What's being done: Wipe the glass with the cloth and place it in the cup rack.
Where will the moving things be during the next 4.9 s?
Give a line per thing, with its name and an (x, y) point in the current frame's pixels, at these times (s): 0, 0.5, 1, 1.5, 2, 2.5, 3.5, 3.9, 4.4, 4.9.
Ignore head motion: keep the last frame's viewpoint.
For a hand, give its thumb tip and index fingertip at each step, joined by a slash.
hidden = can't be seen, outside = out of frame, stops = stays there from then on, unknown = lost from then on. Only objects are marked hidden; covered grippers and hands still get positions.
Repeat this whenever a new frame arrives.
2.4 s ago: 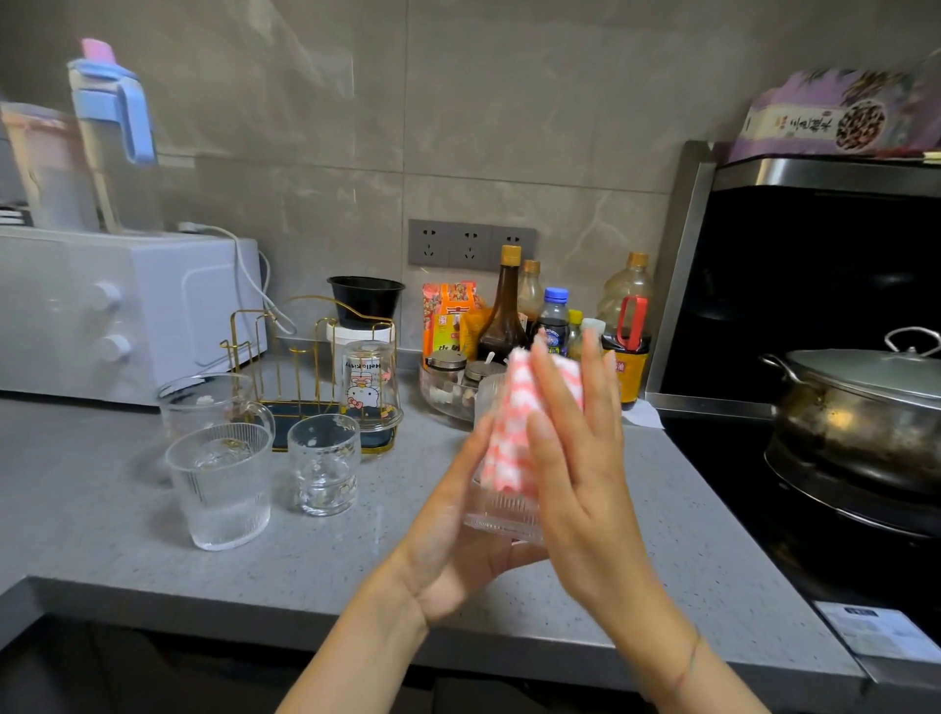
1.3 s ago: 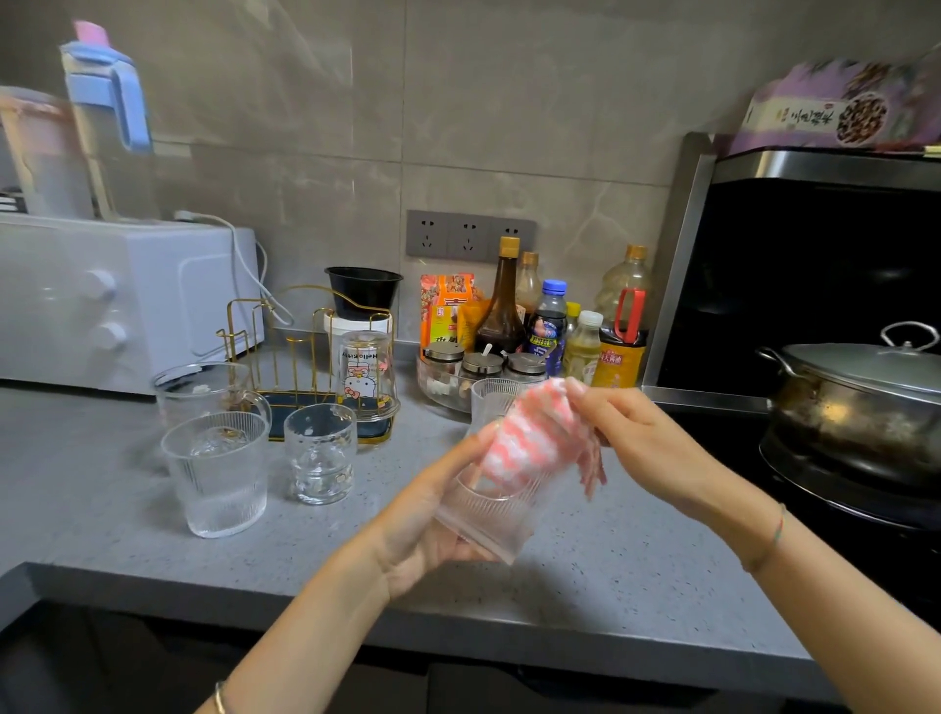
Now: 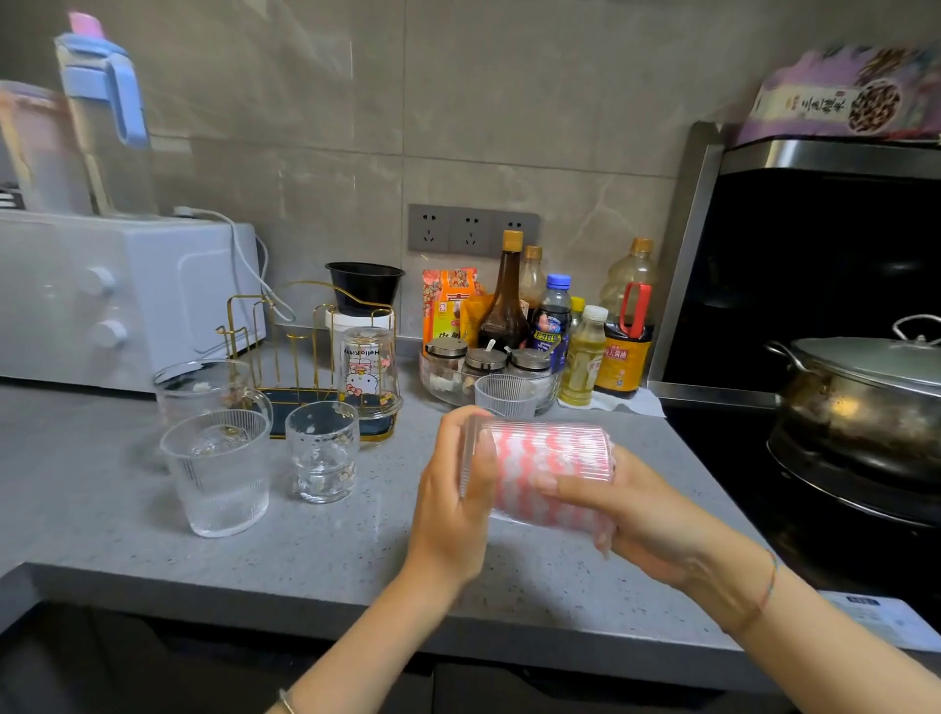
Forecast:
ribbed clear glass: (535, 474) (538, 474) (532, 483) (533, 474) (538, 479) (535, 461) (538, 453) (542, 468) stops
pink and white striped cloth: (547, 474) (547, 469) (540, 482) (542, 466) (545, 477) (545, 461) (547, 453) (551, 468) (550, 457) (550, 466)
left hand: (498, 431)/(507, 423) (493, 408)/(539, 457) (521, 450)/(501, 428) (481, 419)/(510, 441) (511, 445)/(505, 418) (485, 398)/(503, 421) (484, 399)/(508, 425) (518, 434)/(511, 403) (490, 403)/(518, 436) (528, 432)/(511, 403)
right hand: (530, 491)/(516, 445) (527, 493)/(513, 460) (531, 500)/(505, 460) (515, 504)/(505, 469) (522, 489)/(496, 448) (505, 488)/(514, 445) (512, 482)/(513, 443) (554, 486)/(505, 433) (519, 481)/(514, 447) (541, 453)/(507, 428)

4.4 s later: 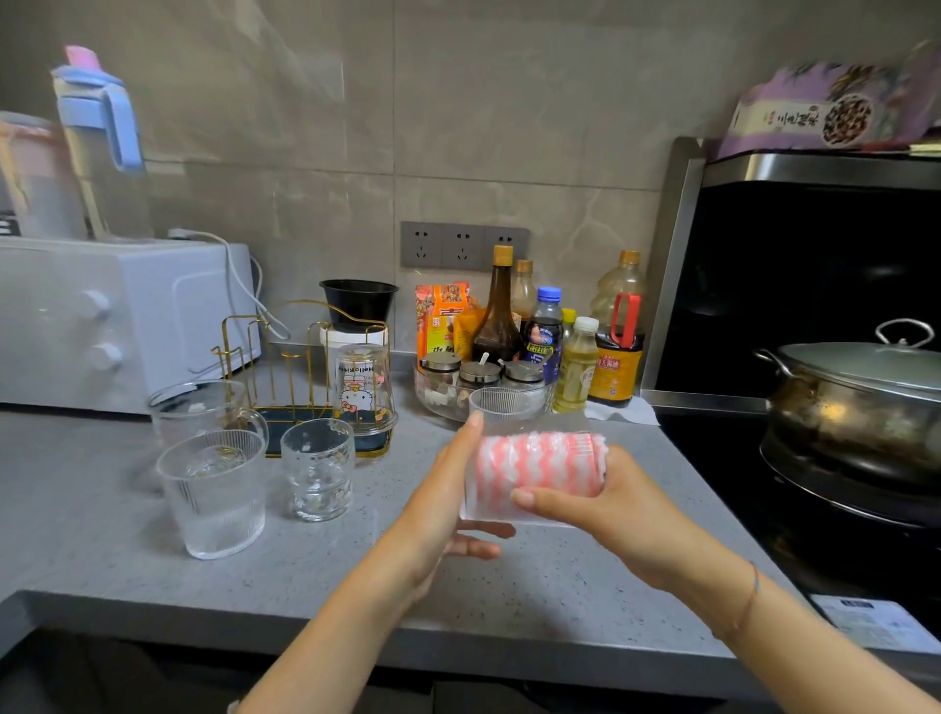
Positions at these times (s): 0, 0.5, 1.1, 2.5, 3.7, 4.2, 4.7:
ribbed clear glass: (531, 474) (532, 478) (531, 462) (514, 469) (521, 460) (520, 445) (533, 465)
pink and white striped cloth: (541, 470) (541, 479) (541, 462) (525, 478) (533, 456) (529, 446) (542, 463)
left hand: (482, 418)/(511, 449) (517, 446)/(502, 418) (471, 413)/(492, 414) (480, 419)/(485, 434) (506, 437)/(488, 404) (468, 399)/(519, 446) (520, 472)/(498, 409)
right hand: (511, 495)/(506, 460) (531, 466)/(499, 442) (507, 484)/(505, 444) (500, 538)/(486, 471) (526, 484)/(492, 430) (505, 464)/(505, 430) (562, 479)/(506, 436)

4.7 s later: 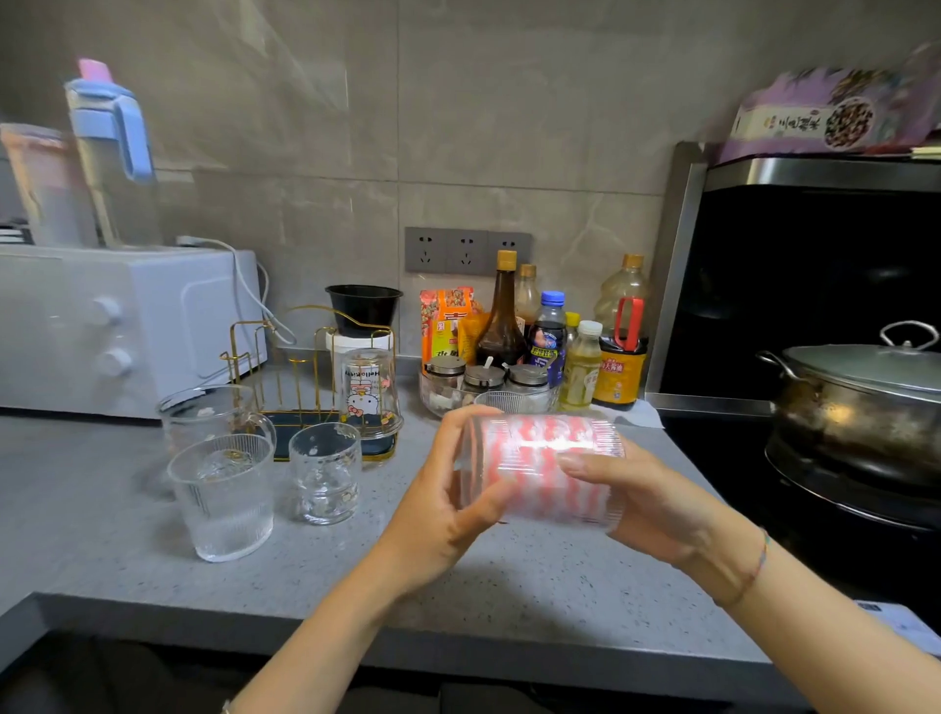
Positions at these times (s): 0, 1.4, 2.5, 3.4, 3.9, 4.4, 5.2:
ribbed clear glass: (540, 468) (488, 486) (492, 476) (497, 496) (508, 506) (531, 474) (537, 453)
pink and white striped cloth: (548, 467) (519, 474) (523, 467) (596, 452) (565, 451) (566, 435) (580, 411)
left hand: (527, 475)/(504, 414) (459, 434)/(514, 448) (470, 431)/(533, 453) (505, 456)/(528, 461) (523, 482)/(512, 447) (602, 544)/(518, 409) (600, 517)/(533, 393)
right hand: (568, 481)/(513, 439) (506, 474)/(478, 414) (514, 502)/(496, 438) (623, 399)/(594, 403) (575, 385)/(526, 423) (532, 399)/(551, 455) (550, 375)/(560, 433)

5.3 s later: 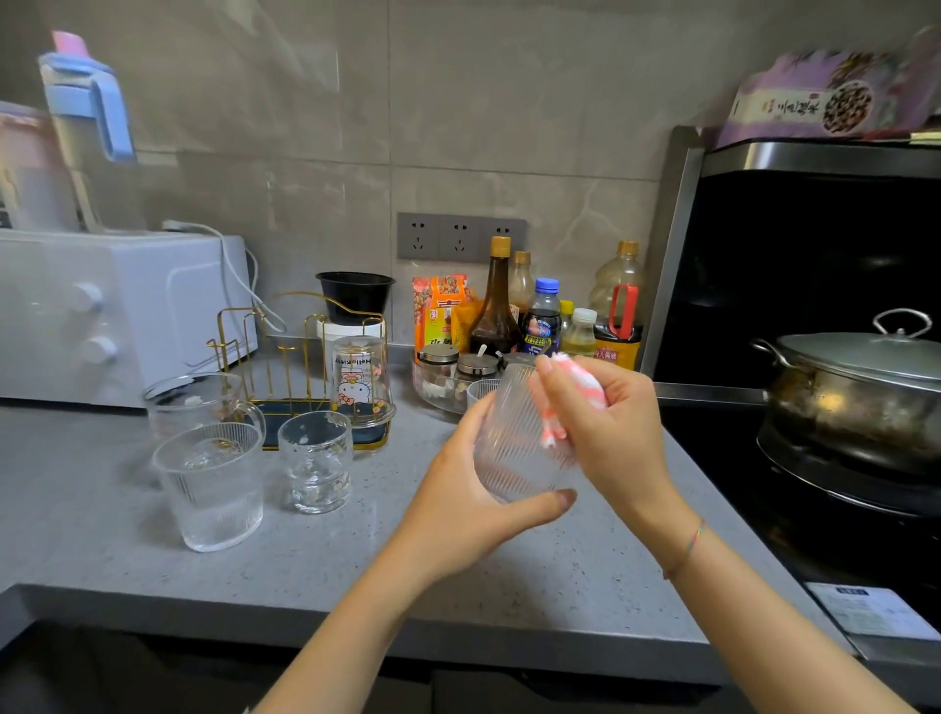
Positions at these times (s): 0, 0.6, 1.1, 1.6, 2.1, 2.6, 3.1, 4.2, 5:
ribbed clear glass: (523, 436) (533, 437) (522, 437) (521, 428) (511, 428) (513, 424) (503, 416) (414, 485) (400, 326)
pink and white striped cloth: (566, 395) (584, 386) (577, 384) (577, 383) (579, 374) (569, 374) (576, 370) (518, 497) (505, 509)
left hand: (577, 493)/(526, 384) (553, 456)/(542, 411) (546, 477)/(545, 416) (589, 483)/(532, 360) (503, 423)/(563, 409) (576, 459)/(533, 360) (472, 387)/(568, 411) (391, 444)/(461, 469) (379, 287)/(415, 334)
right hand: (538, 359)/(549, 418) (553, 346)/(548, 395) (550, 343)/(562, 412) (554, 343)/(562, 409) (563, 333)/(554, 396) (545, 335)/(529, 367) (546, 337)/(531, 370) (527, 447)/(505, 466) (393, 338)/(430, 295)

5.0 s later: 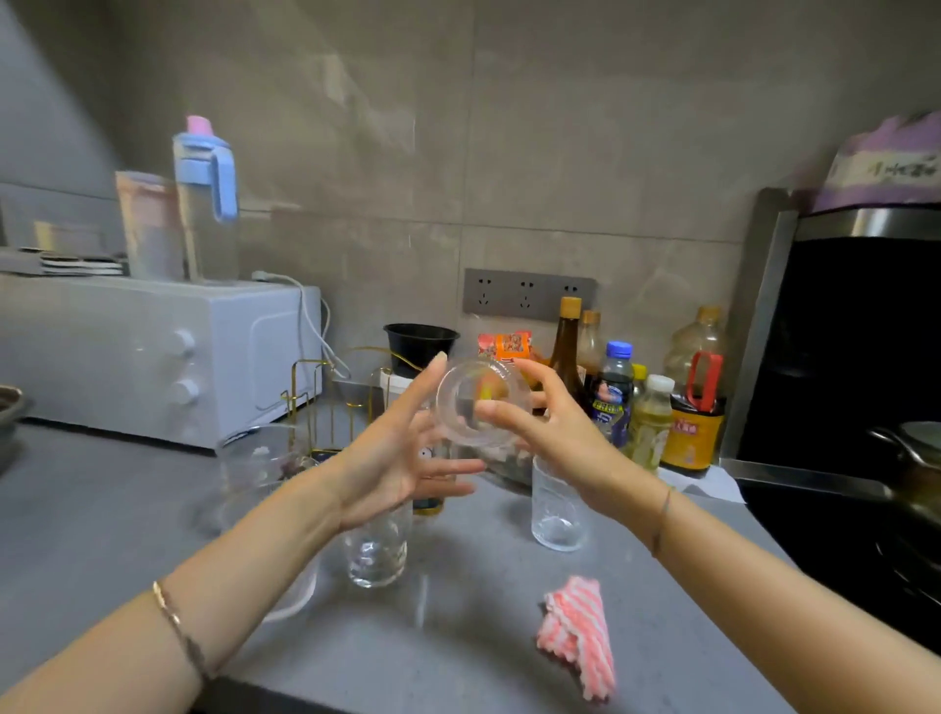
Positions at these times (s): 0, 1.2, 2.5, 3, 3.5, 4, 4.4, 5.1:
ribbed clear glass: (482, 402) (444, 334) (429, 390) stops
small dimpled clear glass: (378, 540) (378, 540) (378, 540) (378, 540) (378, 540) (381, 515) (392, 525) (489, 557)
left hand: (459, 356)/(485, 398) (394, 324)/(404, 346) (391, 329)/(397, 354) (394, 333)/(391, 334) (395, 431)/(390, 408) (411, 523)/(376, 440) (422, 546)/(387, 452) (526, 587)/(487, 483)
right hand: (467, 407)/(503, 356) (434, 324)/(444, 296) (420, 385)/(424, 362) (445, 334)/(449, 322) (422, 407)/(420, 384) (426, 497)/(427, 477) (467, 500)/(466, 482) (551, 562)/(564, 544)

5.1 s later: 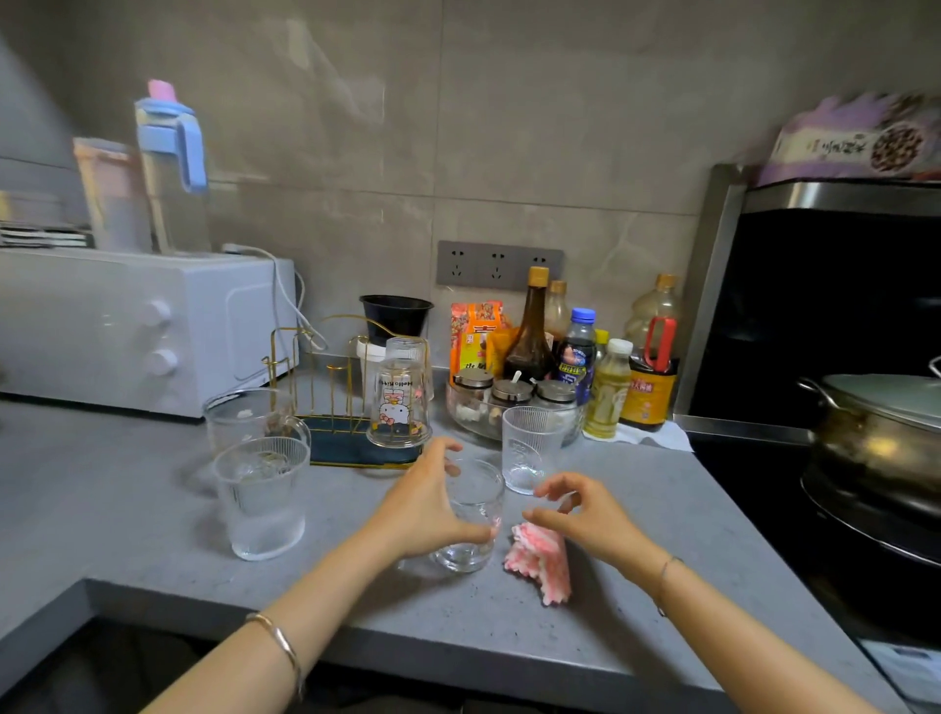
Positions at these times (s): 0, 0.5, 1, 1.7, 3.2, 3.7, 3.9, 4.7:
pink and white striped cloth: (540, 559) (541, 554) (575, 471) (537, 435) (545, 418) (506, 491) (512, 474) (522, 475)
small dimpled clear glass: (468, 515) (467, 513) (489, 502) (505, 466) (523, 462) (487, 444) (498, 441) (507, 436)
left hand: (500, 532)/(465, 444) (499, 543)/(443, 464) (498, 471)/(513, 490) (491, 423)/(526, 428) (499, 410)/(555, 415) (459, 402)/(548, 430) (472, 401)/(555, 423) (468, 400)/(532, 403)
right hand: (523, 512)/(535, 496) (531, 522)/(548, 530) (607, 438)/(593, 434) (533, 418)/(527, 380) (550, 401)/(518, 360) (507, 496)/(483, 428) (512, 473)/(488, 407) (512, 492)/(488, 426)

